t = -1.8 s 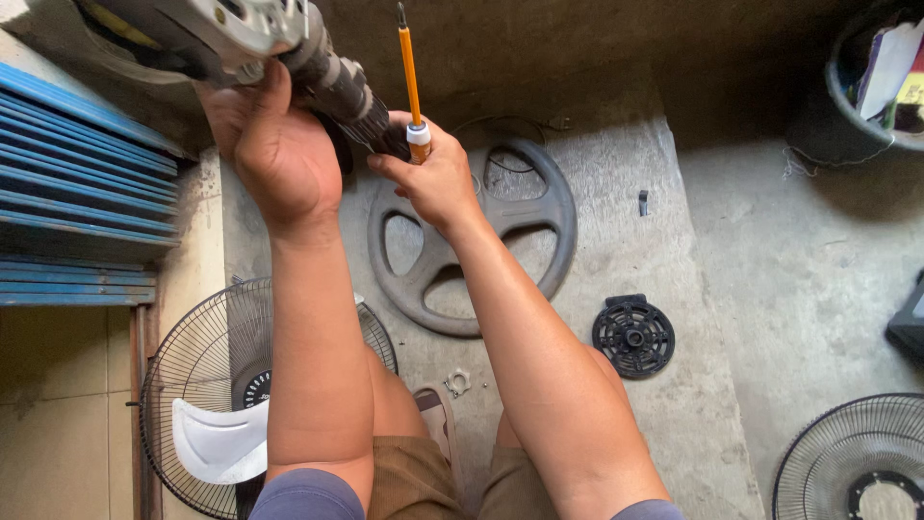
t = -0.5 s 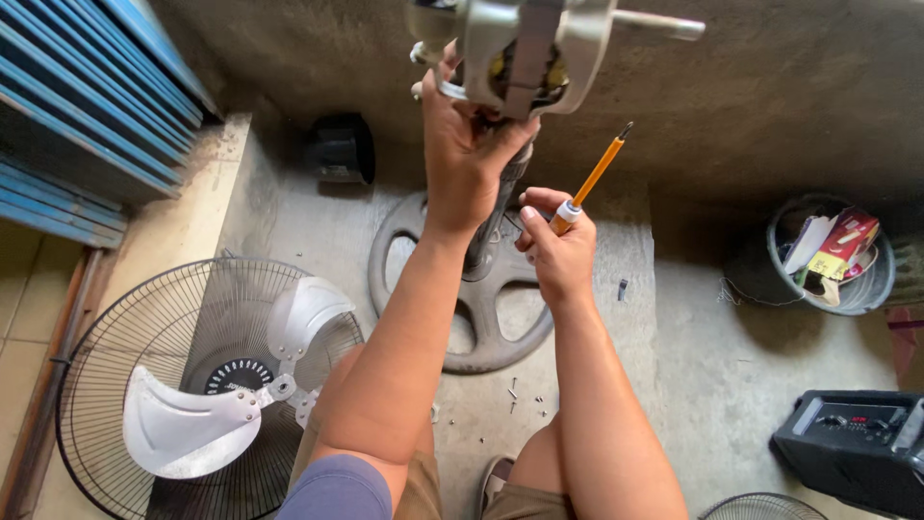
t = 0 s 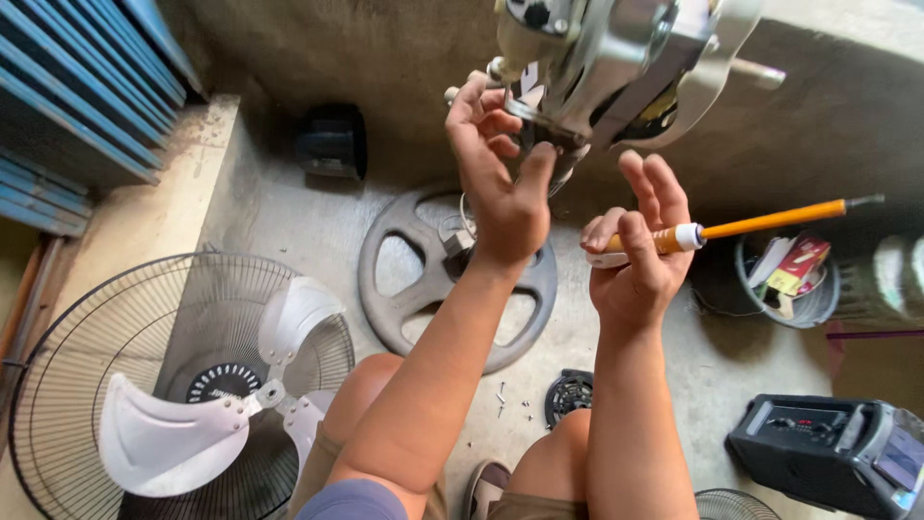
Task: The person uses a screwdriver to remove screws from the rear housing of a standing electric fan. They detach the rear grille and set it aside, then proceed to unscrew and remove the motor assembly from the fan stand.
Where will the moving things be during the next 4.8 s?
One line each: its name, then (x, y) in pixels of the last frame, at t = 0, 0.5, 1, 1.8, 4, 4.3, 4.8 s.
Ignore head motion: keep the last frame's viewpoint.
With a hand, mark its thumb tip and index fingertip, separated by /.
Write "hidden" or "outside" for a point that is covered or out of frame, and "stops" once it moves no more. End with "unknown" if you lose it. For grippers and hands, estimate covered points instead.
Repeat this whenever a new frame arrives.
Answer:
orange and white screwdriver: (729, 228) (760, 101) (776, 106) (769, 108) (696, 181) (616, 231) (652, 247)
standing fan with exposed motor and round base: (563, 137) (576, 159) (591, 148) (587, 156) (554, 183) (530, 172) (509, 175)
left hand: (550, 146)/(495, 92) (547, 149)/(547, 111) (557, 159)/(551, 114) (558, 158)/(549, 118) (544, 135)/(544, 132) (495, 182)/(473, 152) (528, 184)/(500, 176)
right hand: (627, 217)/(657, 160) (612, 184)/(625, 127) (611, 180)/(631, 109) (615, 185)/(634, 109) (622, 192)/(633, 137) (576, 221)/(566, 192) (597, 239)/(583, 225)

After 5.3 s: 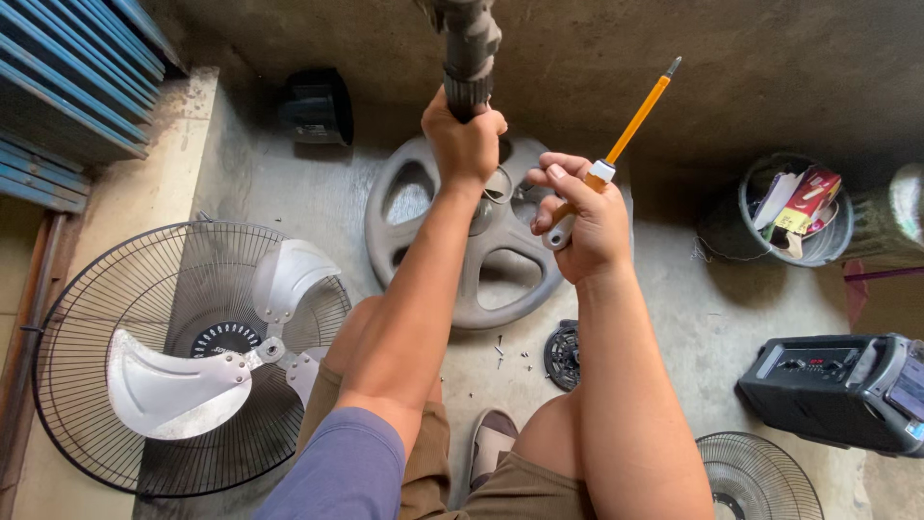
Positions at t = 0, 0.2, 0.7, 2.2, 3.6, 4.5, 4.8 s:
orange and white screwdriver: (614, 153) (611, 154) (557, 154) (586, 154) (629, 152) (616, 152) (606, 156)
standing fan with exposed motor and round base: (468, 84) (445, 88) (484, 116) (509, 114) (523, 113) stops
left hand: (493, 116)/(485, 102) (480, 125)/(475, 103) (497, 167)/(503, 143) (521, 143)/(513, 126) (492, 151)/(475, 68) (526, 89)/(454, 18) (547, 116)/(524, 105)
right hand: (556, 169)/(547, 160) (554, 170)/(547, 162) (513, 181)/(505, 172) (534, 171)/(547, 155) (568, 163)/(571, 152) (566, 157)/(564, 151) (559, 158)/(554, 156)

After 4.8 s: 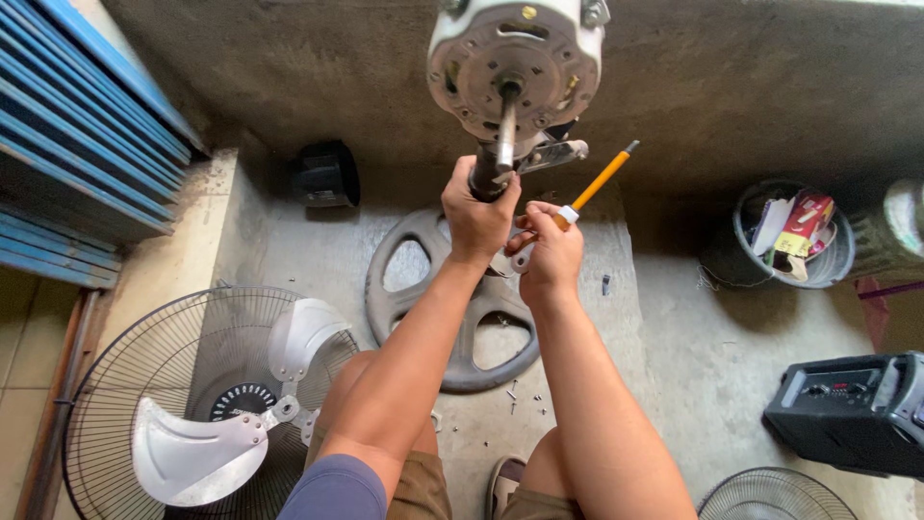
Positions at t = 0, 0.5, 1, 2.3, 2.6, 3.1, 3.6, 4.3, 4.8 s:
orange and white screwdriver: (580, 202) (542, 221) (514, 248) hidden hidden hidden hidden hidden hidden
standing fan with exposed motor and round base: (491, 170) (456, 163) (460, 175) (485, 279) (491, 304) (466, 306) (461, 309) (474, 310) (475, 310)
left hand: (517, 173)/(496, 165) (473, 187)/(473, 166) (466, 212)/(475, 188) (448, 250)/(460, 225) (456, 266)/(470, 245) (438, 271)/(452, 251) (438, 277)/(452, 260) (434, 265)/(462, 257) (462, 295)/(467, 261)
right hand: (537, 208)/(533, 205) (483, 223)/(480, 214) (469, 227)/(466, 214) (456, 293)/(457, 270) (465, 303)/(467, 279) (444, 308)/(443, 286) (442, 314)/(439, 296) stops

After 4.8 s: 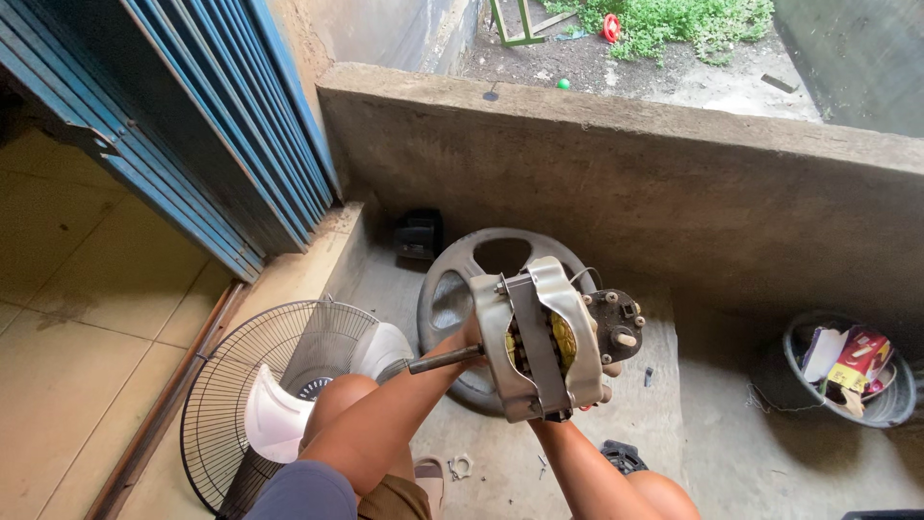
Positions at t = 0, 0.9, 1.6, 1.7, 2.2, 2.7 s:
orange and white screwdriver: hidden (556, 324) (567, 331) (566, 327) (635, 312) (715, 322)
standing fan with exposed motor and round base: (531, 339) (518, 263) (502, 273) (506, 271) (545, 253) (548, 242)
left hand: (524, 327)/(532, 303) (527, 283)/(526, 278) (518, 304)/(516, 278) (524, 301)/(520, 277) (565, 258)/(558, 244) (565, 246)/(554, 237)
right hand: (506, 330)/(505, 320) (512, 315)/(510, 311) (518, 311)/(518, 299) (520, 309)/(520, 299) (586, 304)/(587, 296) (652, 307)/(658, 299)

